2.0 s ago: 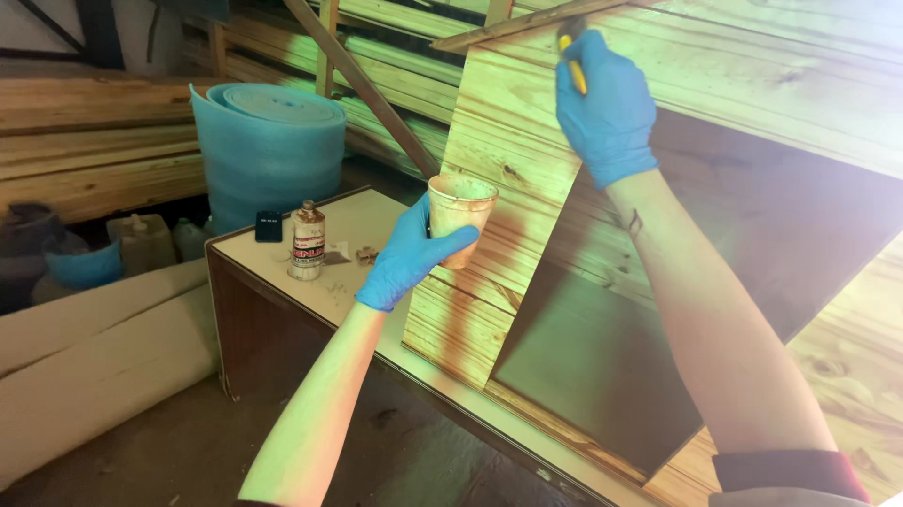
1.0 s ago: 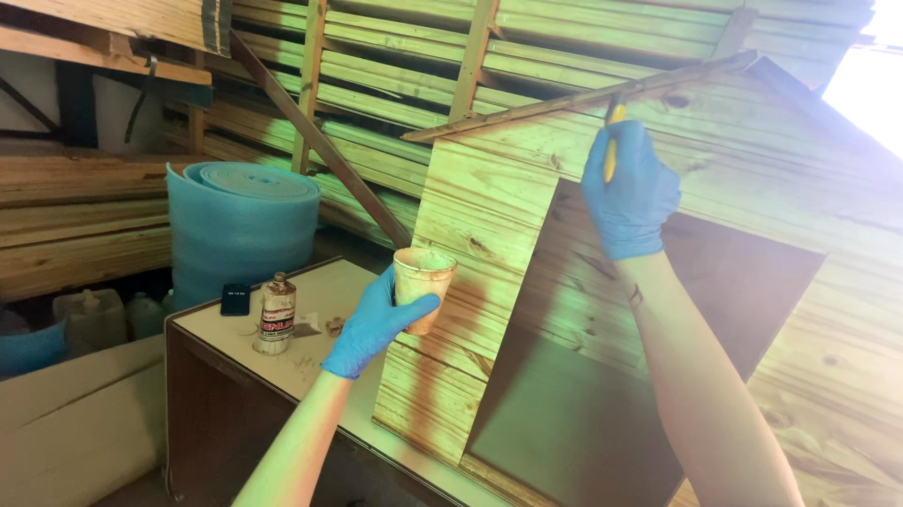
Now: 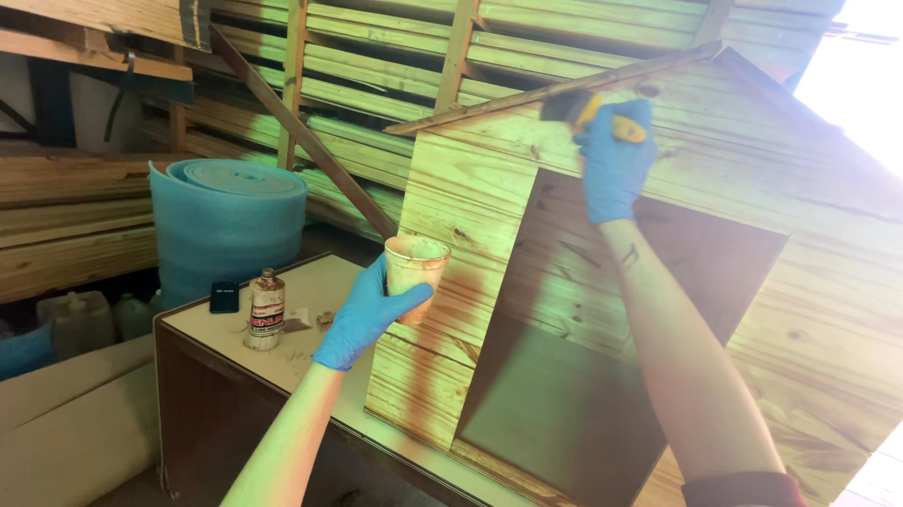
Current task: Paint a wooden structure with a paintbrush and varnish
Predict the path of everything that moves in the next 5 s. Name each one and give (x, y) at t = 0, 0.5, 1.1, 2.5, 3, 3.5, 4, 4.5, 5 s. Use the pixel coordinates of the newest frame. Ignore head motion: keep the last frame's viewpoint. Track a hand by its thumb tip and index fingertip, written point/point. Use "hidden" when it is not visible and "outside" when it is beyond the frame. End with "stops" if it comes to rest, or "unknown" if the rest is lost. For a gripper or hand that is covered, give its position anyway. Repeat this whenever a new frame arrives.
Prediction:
stained paper cup: (415, 275) (449, 281) (437, 282) (448, 296) (490, 464) outside outside outside outside
yellow-handled paintbrush: (590, 113) (720, 104) (516, 136) (561, 175) (610, 435) outside outside outside outside
left hand: (435, 292)/(421, 260) (458, 295)/(456, 267) (454, 302)/(440, 265) (458, 313)/(453, 286) outside/(495, 437) outside outside outside outside
right hand: (598, 108)/(602, 112) (721, 107)/(721, 126) (507, 146)/(521, 135) (557, 179)/(568, 184) (636, 429)/(629, 431) outside outside outside outside

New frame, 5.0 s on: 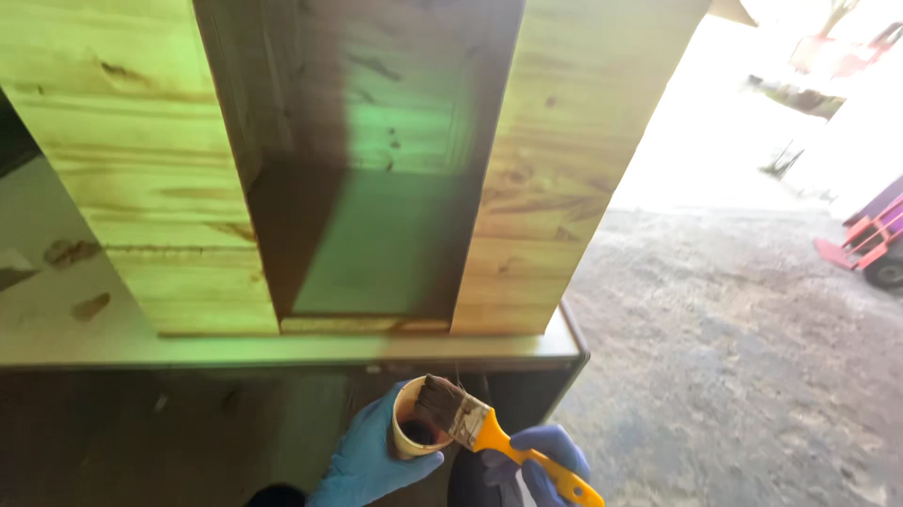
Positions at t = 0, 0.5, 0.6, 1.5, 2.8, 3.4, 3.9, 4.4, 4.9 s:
stained paper cup: (423, 418) (456, 292) (446, 249) (332, 119) (331, 143) (334, 146) (372, 159) (369, 163) (397, 162)
yellow-handled paintbrush: (497, 438) (560, 313) (567, 262) outside outside outside (531, 2) outside outside
left hand: (436, 455)/(436, 388) (469, 327)/(464, 268) (460, 274)/(457, 226) (368, 145)/(343, 92) (363, 182)/(340, 123) (365, 191)/(342, 136) (397, 200)/(380, 136) (395, 203)/(378, 148) (423, 202)/(406, 148)
right hand: (526, 456)/(513, 447) (595, 357)/(570, 331) (586, 308)/(576, 285) outside outside outside (522, 62)/(526, 65) (554, 42)/(552, 45) (510, 6)/(501, 6)

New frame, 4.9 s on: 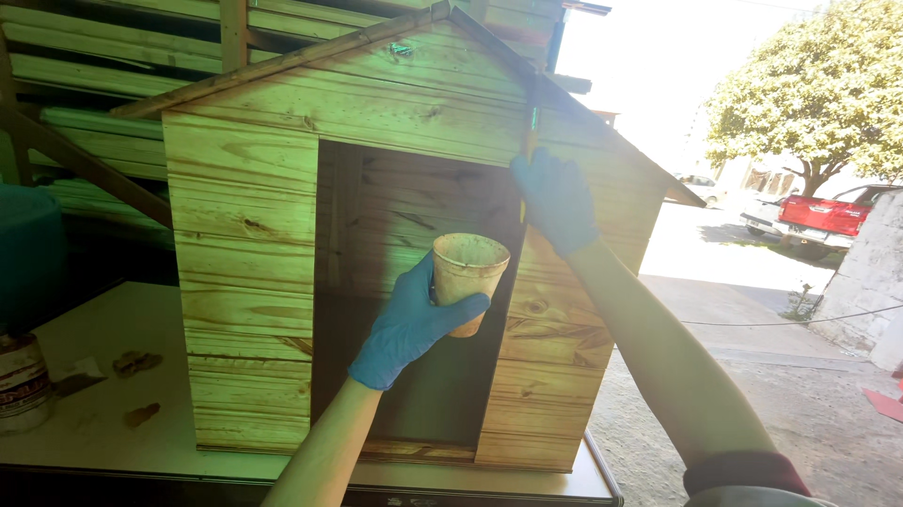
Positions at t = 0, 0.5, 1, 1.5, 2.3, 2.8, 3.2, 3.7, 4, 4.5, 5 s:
stained paper cup: (467, 279) (490, 283) (491, 299) (488, 305) (480, 308) (497, 315) (498, 314) (495, 315) (483, 314) (491, 319) (487, 322)
yellow-handled paintbrush: (529, 144) (598, 203) (544, 155) (616, 233) (516, 169) (578, 204) (597, 201) (590, 213) (589, 185) (638, 248) (638, 230)
left hand: (487, 306)/(472, 271) (500, 292)/(494, 261) (503, 325)/(506, 279) (500, 334)/(495, 278) (499, 340)/(484, 294) (509, 353)/(504, 298) (520, 352)/(509, 296) (523, 346)/(498, 289) (507, 342)/(487, 292) (512, 346)/(495, 297) (507, 350)/(490, 302)
right hand: (538, 184)/(532, 184) (581, 228)/(584, 216) (550, 192)/(546, 188) (604, 244)/(614, 254) (515, 204)/(519, 195) (582, 238)/(580, 229) (599, 221)/(600, 215) (585, 242)/(592, 243) (584, 218)/(585, 214) (634, 266)/(642, 273) (627, 236)/(638, 248)

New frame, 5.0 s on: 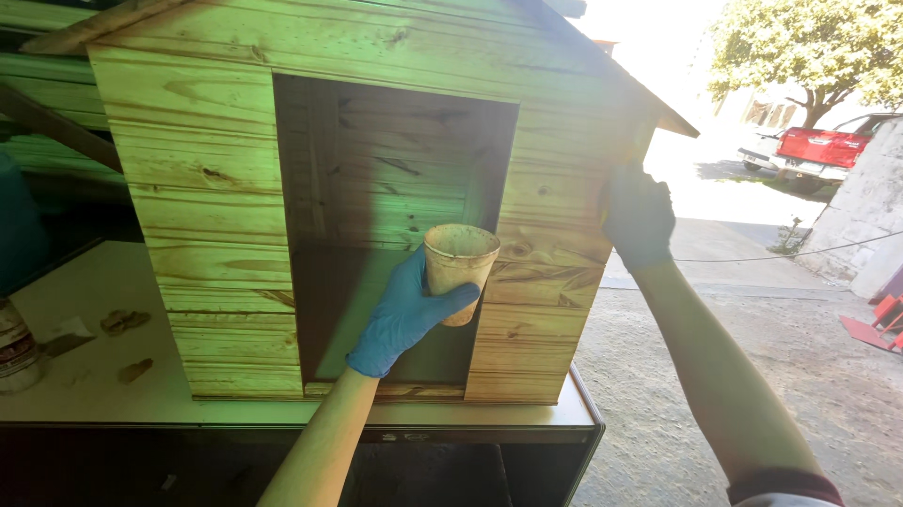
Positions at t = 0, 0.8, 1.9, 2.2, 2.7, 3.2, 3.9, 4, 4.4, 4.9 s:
stained paper cup: (459, 269) (457, 448) (448, 504) (413, 475) (332, 349) (312, 242) (311, 220) (309, 220) (291, 222) (280, 229)
yellow-handled paintbrush: (622, 166) (546, 427) (495, 494) (484, 463) (417, 327) (408, 203) (420, 9) outside (350, 24) outside
left hand: (479, 297)/(462, 249) (473, 491)/(475, 420) outside/(458, 471) outside/(424, 440) (348, 379)/(347, 336) (326, 260)/(318, 225) (331, 243)/(313, 204) (331, 244)/(312, 206) (314, 244)/(294, 204) (294, 241)/(287, 208)
right hand: (611, 173)/(622, 186) (561, 425)/(547, 430) (491, 495)/(502, 501) (504, 466)/(491, 475) (464, 379)/(436, 350) (429, 248)/(418, 227) (413, 58)/(433, 12) (405, 46)/(428, 3) (348, 64)/(368, 20) (377, 39)/outside

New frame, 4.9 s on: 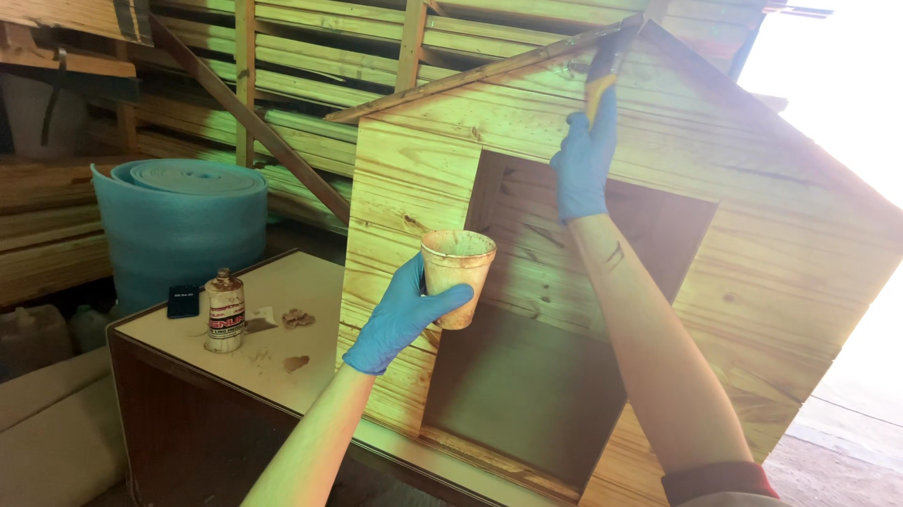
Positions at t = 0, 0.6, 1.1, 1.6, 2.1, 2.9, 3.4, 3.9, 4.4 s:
stained paper cup: (456, 273) (440, 268) (435, 272) (432, 273) (424, 277) (407, 281) (404, 280) (408, 270) (387, 273)
yellow-handled paintbrush: (598, 87) (622, 91) (607, 99) (558, 102) (618, 95) (600, 110) (539, 116) (585, 109) (528, 131)
left hand: (467, 287)/(463, 256) (453, 283)/(448, 253) (447, 286)/(442, 257) (446, 287)/(441, 258) (438, 301)/(430, 265) (425, 298)/(419, 266) (419, 296)/(416, 264) (422, 286)/(418, 251) (411, 293)/(397, 258)
right hand: (574, 123)/(611, 79) (600, 128)/(635, 84) (585, 135)/(618, 91) (546, 137)/(565, 95) (587, 126)/(633, 85) (567, 153)/(607, 115) (525, 150)/(540, 109) (565, 148)/(600, 105) (512, 168)/(544, 129)

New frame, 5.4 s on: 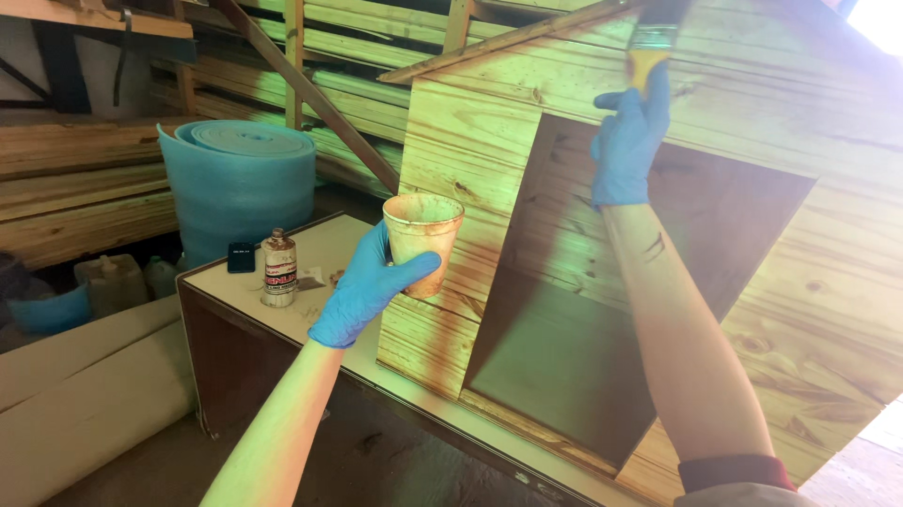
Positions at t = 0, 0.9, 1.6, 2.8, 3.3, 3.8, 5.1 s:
stained paper cup: (422, 239) (426, 239) (447, 238) (434, 377) outside outside (447, 460)
yellow-handled paintbrush: (648, 56) (601, 69) (630, 60) (548, 352) outside outside (530, 477)
left hand: (434, 255)/(429, 222) (437, 255)/(433, 223) (457, 253)/(456, 224) (448, 404)/(447, 359) outside outside (455, 506)/(453, 430)
right hand: (624, 100)/(660, 60) (596, 107)/(605, 79) (629, 104)/(613, 89) (600, 405)/(566, 377) outside outside outside/(554, 506)

